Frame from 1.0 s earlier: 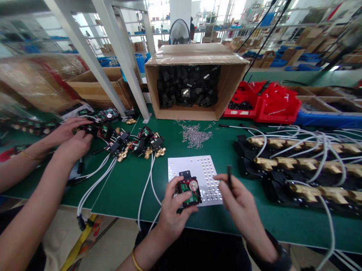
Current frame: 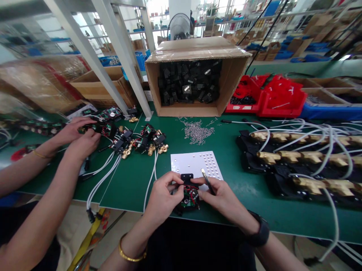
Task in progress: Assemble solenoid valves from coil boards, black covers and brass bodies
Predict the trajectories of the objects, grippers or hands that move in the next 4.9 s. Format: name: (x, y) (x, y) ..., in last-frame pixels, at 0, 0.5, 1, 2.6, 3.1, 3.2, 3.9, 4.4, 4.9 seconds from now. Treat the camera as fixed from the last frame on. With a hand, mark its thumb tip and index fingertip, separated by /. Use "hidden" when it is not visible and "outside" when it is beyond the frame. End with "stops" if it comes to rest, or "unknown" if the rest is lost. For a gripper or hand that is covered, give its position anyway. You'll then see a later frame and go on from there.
metal tweezers: (208, 182) (194, 166) (197, 158) (196, 110) (247, 184) (244, 185) (232, 188) (218, 193) (217, 195)
valve assembly with coil board, brass body and white cable: (188, 196) (191, 191) (191, 181) (188, 177) (185, 178) stops
black plastic cover: hidden hidden hidden (174, 107) (218, 177) stops
left hand: (184, 188)/(183, 187) (189, 180)/(184, 181) (187, 168)/(183, 170) (193, 193)/(184, 167) (193, 193)/(180, 168) (193, 194)/(180, 168) (194, 192)/(179, 168) stops
right hand: (196, 191)/(191, 183) (193, 178)/(200, 179) (197, 168)/(199, 170) (188, 114)/(190, 118) (238, 187)/(238, 176) (238, 188)/(236, 177) (215, 187)/(215, 183) (195, 188)/(196, 185) (192, 188)/(190, 189)

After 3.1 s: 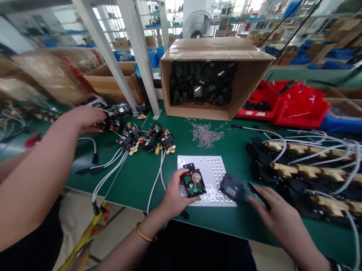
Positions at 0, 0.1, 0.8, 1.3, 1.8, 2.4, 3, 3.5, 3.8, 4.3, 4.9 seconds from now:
metal tweezers: (259, 196) (255, 197) (247, 201) (230, 204) (229, 206) (261, 191) hidden hidden hidden hidden (233, 201)
valve assembly with coil board, brass body and white cable: (192, 182) (192, 182) (192, 182) (193, 181) (192, 180) (190, 181) (191, 180) (221, 195) (216, 195) (224, 197) (206, 193)
black plastic cover: (231, 187) (232, 188) (232, 188) (232, 188) (232, 188) (232, 188) (232, 188) (237, 191) (226, 193) (233, 198) (216, 196)
left hand: (199, 199)/(187, 172) (199, 200)/(187, 172) (201, 198)/(187, 172) (202, 197)/(187, 172) (201, 197)/(186, 172) (199, 195)/(186, 171) (198, 193)/(186, 169) (223, 214)/(220, 181) (223, 211)/(216, 179) (233, 222)/(220, 182) (219, 213)/(207, 182)
right hand: (249, 198)/(247, 186) (249, 199)/(246, 186) (228, 197)/(228, 193) (205, 195)/(206, 192) (202, 195)/(200, 196) (254, 188)/(242, 185) (250, 195)/(224, 179) (240, 180)/(225, 176) (230, 195)/(222, 178) (236, 190)/(221, 183) (215, 203)/(210, 181)

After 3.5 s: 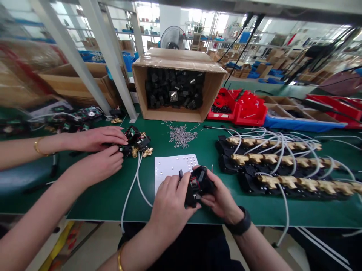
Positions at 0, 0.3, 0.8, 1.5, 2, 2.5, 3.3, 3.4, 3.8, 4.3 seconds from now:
metal tweezers: hidden hidden hidden (201, 189) (201, 190) (240, 191) (199, 149) (196, 146) (187, 137) (205, 145)
valve assembly with coil board, brass body and white cable: (194, 188) (190, 189) (197, 190) (181, 189) (181, 188) (217, 186) (183, 169) stops
black plastic cover: (205, 181) (195, 183) (203, 188) (188, 188) (182, 188) (225, 187) (182, 173) stops
left hand: (194, 204)/(190, 174) (194, 201)/(187, 173) (202, 209)/(191, 175) (191, 203)/(180, 177) (176, 176)/(183, 174) (167, 230)/(168, 203) (162, 128)/(158, 121) (160, 129)/(152, 124) (177, 137)/(173, 134) (175, 140)/(177, 143)
right hand: (207, 171)/(196, 170) (198, 184)/(192, 171) (204, 180)/(194, 177) (186, 194)/(183, 176) (181, 194)/(181, 181) (232, 192)/(220, 191) (198, 185)/(182, 178) unknown

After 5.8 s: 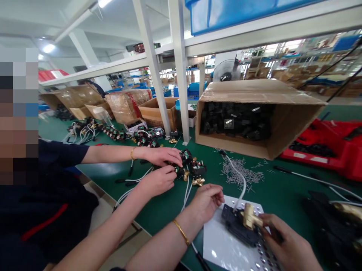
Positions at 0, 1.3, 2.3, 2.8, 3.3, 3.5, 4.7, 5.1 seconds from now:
metal tweezers: (273, 231) (251, 182) (308, 256) (273, 259) (305, 256) (280, 254) (247, 228) (262, 245)
valve assembly with coil board, brass body and white cable: (243, 223) (244, 225) (243, 227) (237, 215) (237, 215) (237, 215) (228, 209) (232, 207)
black plastic cover: (241, 230) (243, 232) (243, 234) (236, 222) (236, 222) (236, 222) (228, 216) (232, 213)
left hand: (223, 189)/(221, 189) (231, 213)/(235, 213) (227, 231)/(238, 214) (207, 208)/(208, 204) unknown
right hand: (261, 228)/(257, 226) (248, 189)/(250, 191) (273, 241)/(271, 241) (274, 259)/(262, 252) (273, 241)/(269, 238) (262, 239)/(261, 236) (260, 245)/(250, 230) (266, 255)/(258, 246)

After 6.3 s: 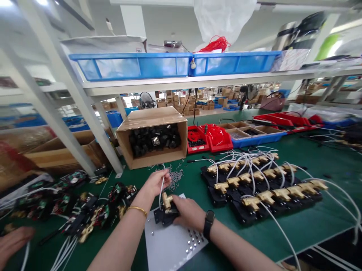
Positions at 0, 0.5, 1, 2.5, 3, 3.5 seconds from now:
valve assembly with coil board, brass body and white cable: (166, 211) (197, 215) (229, 220) (237, 214) stops
black plastic cover: (167, 218) (195, 221) (227, 225) (235, 220) stops
left hand: (171, 169)/(170, 172) (207, 188)/(217, 186) (222, 235)/(216, 212) unknown
right hand: (176, 223)/(170, 204) (180, 220)/(178, 203) (233, 238)/(237, 217) unknown

